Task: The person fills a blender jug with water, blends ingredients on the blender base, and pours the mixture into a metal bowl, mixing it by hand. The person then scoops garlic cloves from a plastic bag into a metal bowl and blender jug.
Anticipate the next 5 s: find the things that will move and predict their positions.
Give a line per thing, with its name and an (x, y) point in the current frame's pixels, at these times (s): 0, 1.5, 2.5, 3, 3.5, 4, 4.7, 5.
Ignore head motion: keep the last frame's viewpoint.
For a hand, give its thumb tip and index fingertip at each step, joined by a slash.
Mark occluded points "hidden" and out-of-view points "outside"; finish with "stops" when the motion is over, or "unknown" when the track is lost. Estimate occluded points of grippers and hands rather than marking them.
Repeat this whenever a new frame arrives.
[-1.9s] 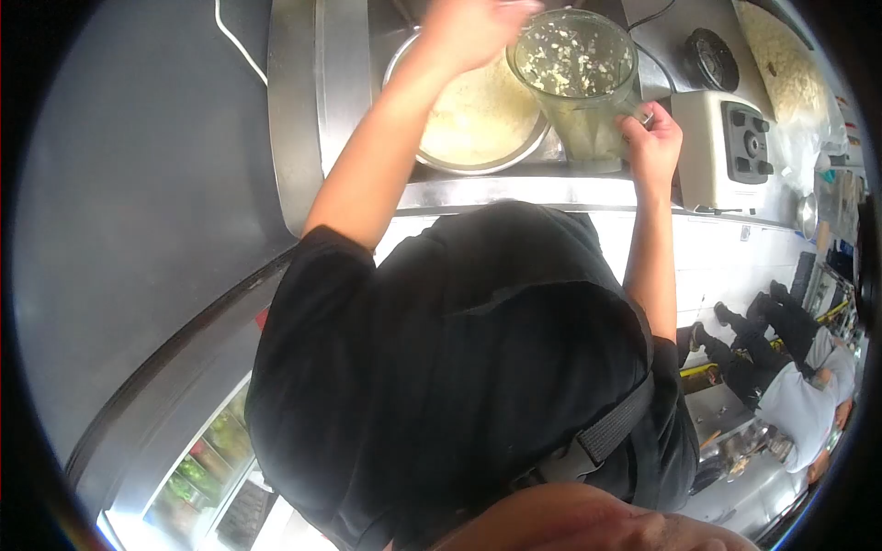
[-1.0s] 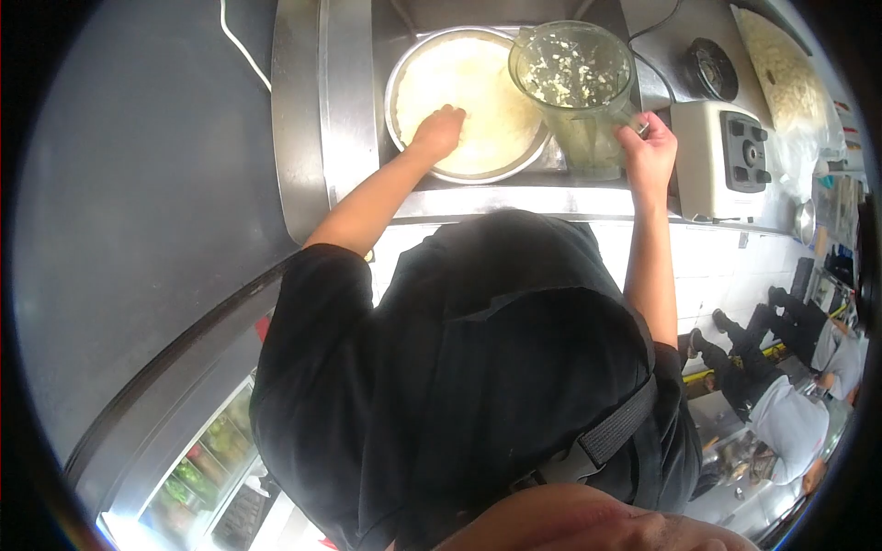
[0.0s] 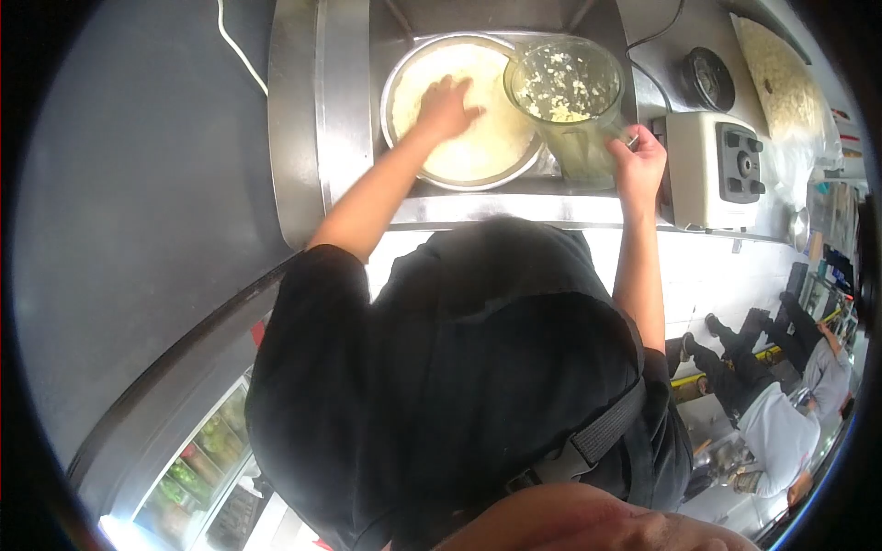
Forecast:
clear blender jug: (572, 110) (585, 108) (586, 116) (596, 109) (583, 114) (583, 117) stops
handful of pale food pieces: hidden (452, 93) hidden hidden (524, 27) (516, 28) (505, 31) (481, 57)
left hand: (474, 100)/(466, 80) (459, 84)/(464, 74) (508, 24)/(513, 12) (477, 126)/(478, 110) (536, 47)/(542, 26) (491, 135)/(495, 115) (513, 31)/(520, 23) (567, 46)/(579, 31)

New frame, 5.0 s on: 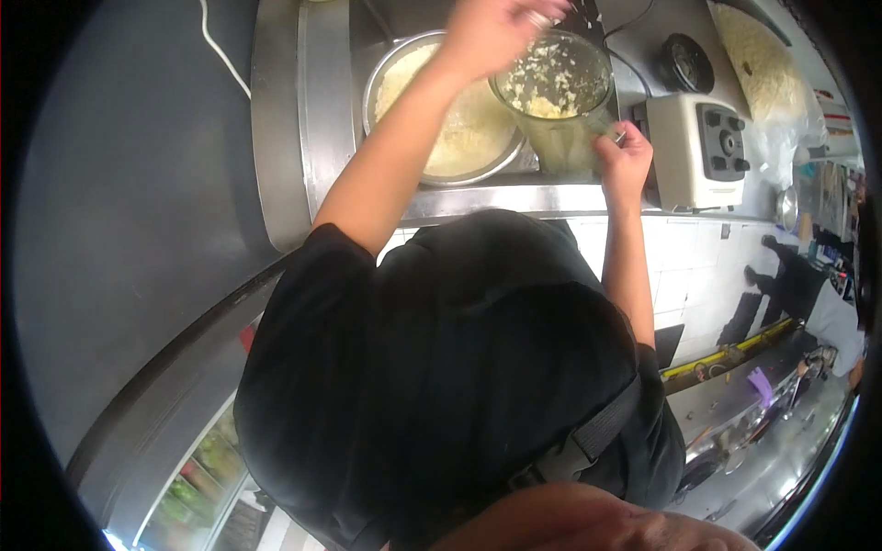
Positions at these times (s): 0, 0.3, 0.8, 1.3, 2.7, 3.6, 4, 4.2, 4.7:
handful of pale food pieces: (459, 50) (445, 71) (429, 95) (566, 69) hidden (514, 39) hidden hidden hidden
left hand: (543, 33)/(554, 18) (465, 146)/(471, 118) (439, 101)/(436, 93) (563, 73)/(562, 57) (426, 121)/(423, 106) (514, 48)/(517, 33) (435, 95)/(431, 80) (447, 99)/(442, 91) (455, 82)/(445, 74)

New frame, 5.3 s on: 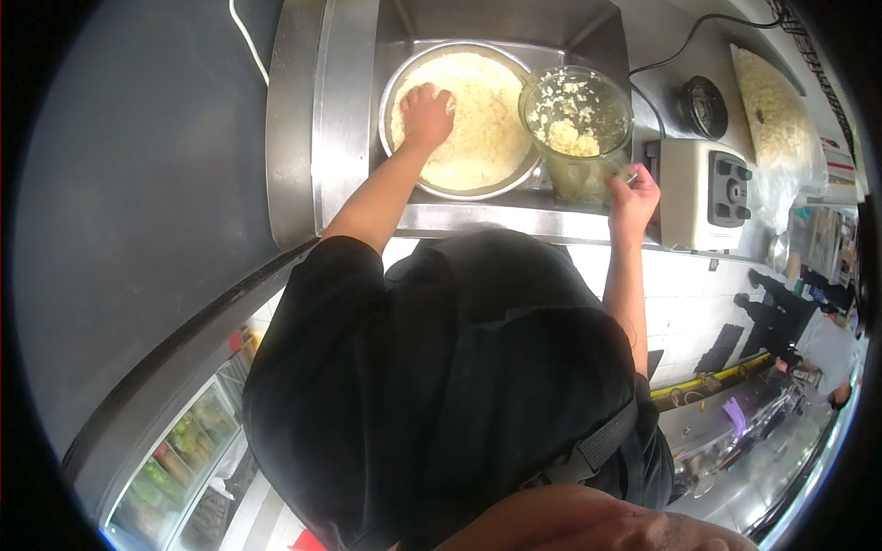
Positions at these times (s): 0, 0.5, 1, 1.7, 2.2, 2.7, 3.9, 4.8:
handful of pale food pieces: (448, 105) (496, 141) (499, 63) (470, 94) (459, 107) (594, 127) hidden (601, 120)
left hand: (455, 111)/(451, 96) (495, 141)/(494, 131) (511, 48)/(518, 46) (509, 121)/(505, 96) (465, 110)/(464, 102) (587, 112)/(598, 97) (462, 140)/(462, 121) (600, 117)/(608, 102)

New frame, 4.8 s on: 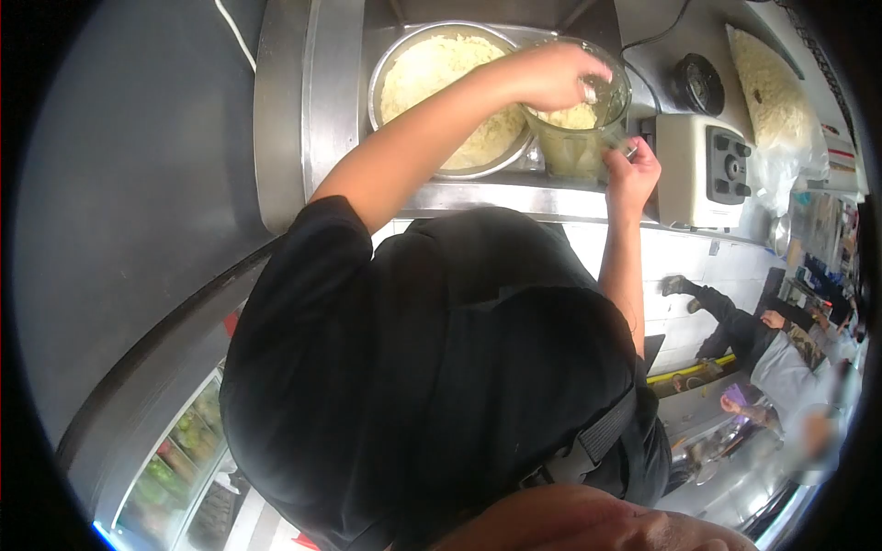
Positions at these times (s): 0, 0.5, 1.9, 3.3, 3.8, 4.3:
handful of pale food pieces: (590, 91) hidden (521, 28) hidden hidden (500, 47)
left hand: (589, 87)/(597, 73) (465, 156)/(458, 117) (529, 34)/(537, 24) (453, 140)/(448, 120) (449, 110)/(439, 90) (516, 69)/(521, 46)

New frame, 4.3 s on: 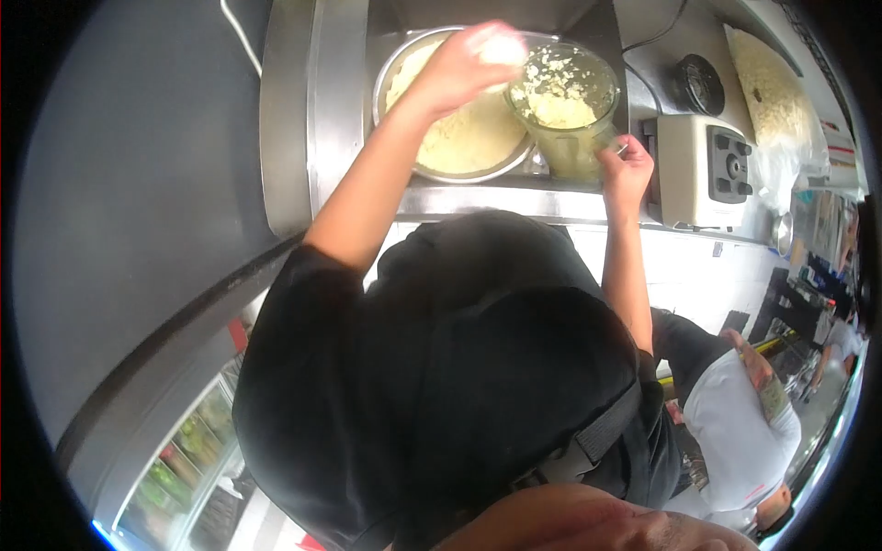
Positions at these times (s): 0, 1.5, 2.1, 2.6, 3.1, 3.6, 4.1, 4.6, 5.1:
handful of pale food pieces: (502, 51) hidden hidden (473, 70) hidden hidden hidden (431, 96) hidden
left hand: (518, 73)/(523, 50) (487, 69)/(484, 47) (449, 131)/(452, 114) (481, 57)/(490, 50) (530, 35)/(534, 18) (461, 144)/(450, 112) (512, 122)/(511, 101) (435, 108)/(437, 94) (457, 157)/(463, 146)
right hand: (599, 149)/(604, 148) (603, 153)/(609, 152) (605, 158)/(612, 154) (606, 155)/(613, 156) (603, 156)/(610, 156) (606, 155)/(612, 153) (617, 159)/(624, 158) (616, 155)/(620, 150) (616, 162)/(621, 159)

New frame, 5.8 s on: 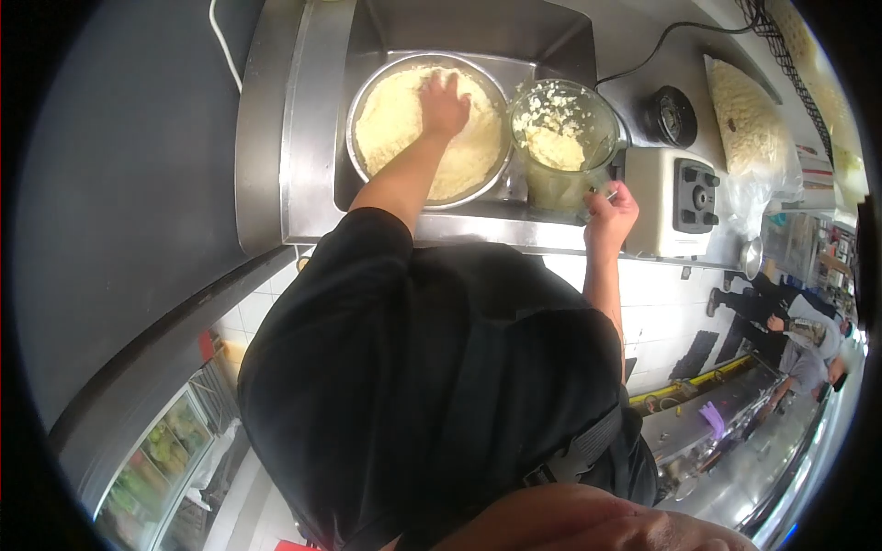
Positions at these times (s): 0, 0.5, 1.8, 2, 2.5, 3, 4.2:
clear blender jug: (562, 149) (558, 148) (583, 120) (589, 79) (579, 13) (566, 25) (576, 2)
left hand: (465, 96)/(454, 75) (488, 153)/(486, 143) outside outside (502, 14)/(501, 7) outside outside
right hand: (590, 194)/(598, 192) (589, 190)/(596, 187) (606, 162)/(614, 160) (607, 123)/(616, 118) (593, 42)/(603, 43) (584, 43)/(591, 47) (601, 35)/(608, 35)

